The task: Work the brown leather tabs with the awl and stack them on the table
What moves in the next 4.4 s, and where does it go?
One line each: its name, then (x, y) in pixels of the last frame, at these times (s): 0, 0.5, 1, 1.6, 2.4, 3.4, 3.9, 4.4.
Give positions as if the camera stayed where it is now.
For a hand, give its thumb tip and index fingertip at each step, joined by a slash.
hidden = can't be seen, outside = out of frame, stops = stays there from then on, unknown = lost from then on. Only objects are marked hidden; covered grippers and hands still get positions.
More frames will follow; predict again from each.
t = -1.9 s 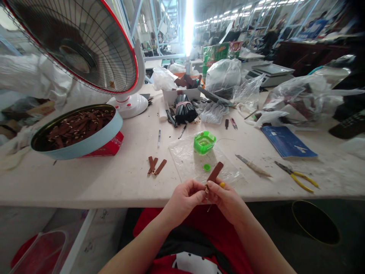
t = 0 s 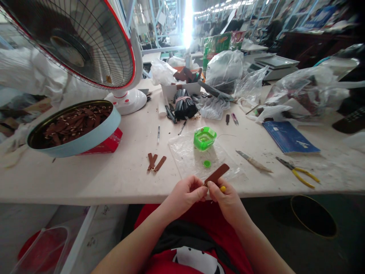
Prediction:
yellow-handled awl: (223, 189) (222, 183) (232, 162) (234, 164) (246, 178) (214, 178) (210, 178) (206, 179)
brown leather tab: (217, 174) (210, 172) (199, 164) (199, 163) (211, 172) (166, 158) (156, 158) (156, 158)
left hand: (209, 188)/(203, 191) (205, 184)/(201, 187) (194, 172)/(191, 177) (197, 172)/(194, 176) (202, 184)/(198, 186) (161, 170)/(161, 172) (77, 129)/(81, 129) unknown
right hand: (207, 183)/(207, 188) (210, 176)/(210, 187) (228, 152)/(220, 159) (238, 153)/(228, 159) (267, 163)/(248, 171) (199, 173)/(198, 175) unknown

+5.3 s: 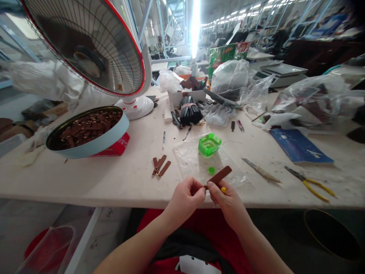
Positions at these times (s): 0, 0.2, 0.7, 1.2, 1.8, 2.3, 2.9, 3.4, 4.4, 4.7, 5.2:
yellow-handled awl: (224, 190) (222, 190) (225, 191) (226, 196) (226, 197) (237, 168) (233, 169) (239, 180) (220, 191) (222, 184) hidden
brown leather tab: (219, 176) (218, 176) (216, 176) (220, 179) (223, 182) (205, 170) (202, 169) (211, 172) (216, 182) (163, 162) (162, 164)
left hand: (204, 189)/(200, 193) (205, 190)/(202, 195) (210, 196)/(205, 193) (211, 196)/(203, 196) (209, 191)/(209, 193) (199, 179)/(198, 183) (198, 176)/(195, 180) (206, 184)/(203, 188) (200, 191)/(198, 192) (159, 169)/(159, 173) unknown
right hand: (208, 183)/(209, 190) (208, 183)/(209, 190) (210, 186)/(208, 189) (210, 187)/(209, 189) (210, 188)/(209, 192) (238, 158)/(230, 164) (234, 159)/(227, 165) (248, 166)/(234, 173) (201, 188)/(204, 193) (208, 178)/(204, 179) unknown

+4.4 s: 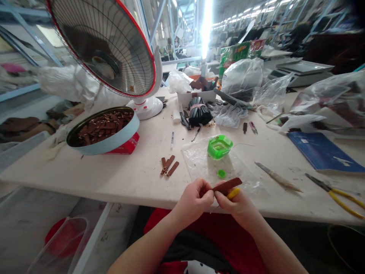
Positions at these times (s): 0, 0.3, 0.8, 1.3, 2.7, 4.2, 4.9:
yellow-handled awl: (232, 195) (235, 188) hidden hidden (240, 195) (244, 190) (250, 172)
brown leather tab: (227, 186) (171, 162) stops
brown leather tab: hidden hidden hidden (148, 135) (232, 182) (226, 180) (214, 166)
left hand: (210, 194)/(208, 195) (168, 168)/(167, 172) unknown
right hand: (211, 191)/(214, 196) (219, 180)/(214, 181) unknown

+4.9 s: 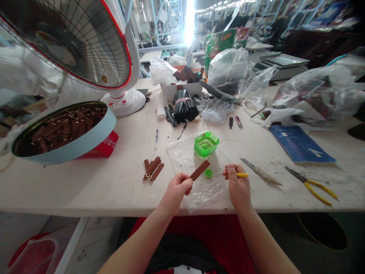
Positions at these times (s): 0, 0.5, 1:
yellow-handled awl: (238, 175) (256, 194) (239, 210)
brown leather tab: (200, 170) (216, 181) (219, 192)
left hand: (193, 182)/(190, 183) (207, 197)/(203, 198) (205, 207)/(201, 208)
right hand: (230, 166)/(227, 170) (244, 178)/(239, 187) (224, 197)/(224, 212)

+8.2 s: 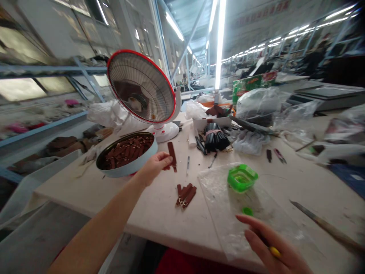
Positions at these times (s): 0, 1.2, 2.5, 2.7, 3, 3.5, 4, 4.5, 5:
yellow-handled awl: hidden (286, 252) (287, 265) (295, 272) (283, 267) (297, 231) (286, 217) (303, 244) (297, 265)
brown leather tab: (172, 155) (275, 237) (277, 241) (283, 248) (278, 244) (250, 217) (239, 204) (260, 220) (273, 243)
left hand: (171, 157)/(170, 160) (263, 258)/(259, 256) (263, 257)/(251, 254) (261, 252)/(249, 252) (256, 249)/(254, 249) (240, 228)/(237, 232) (233, 214)/(229, 220) (250, 234)/(246, 240) (252, 248)/(248, 252)

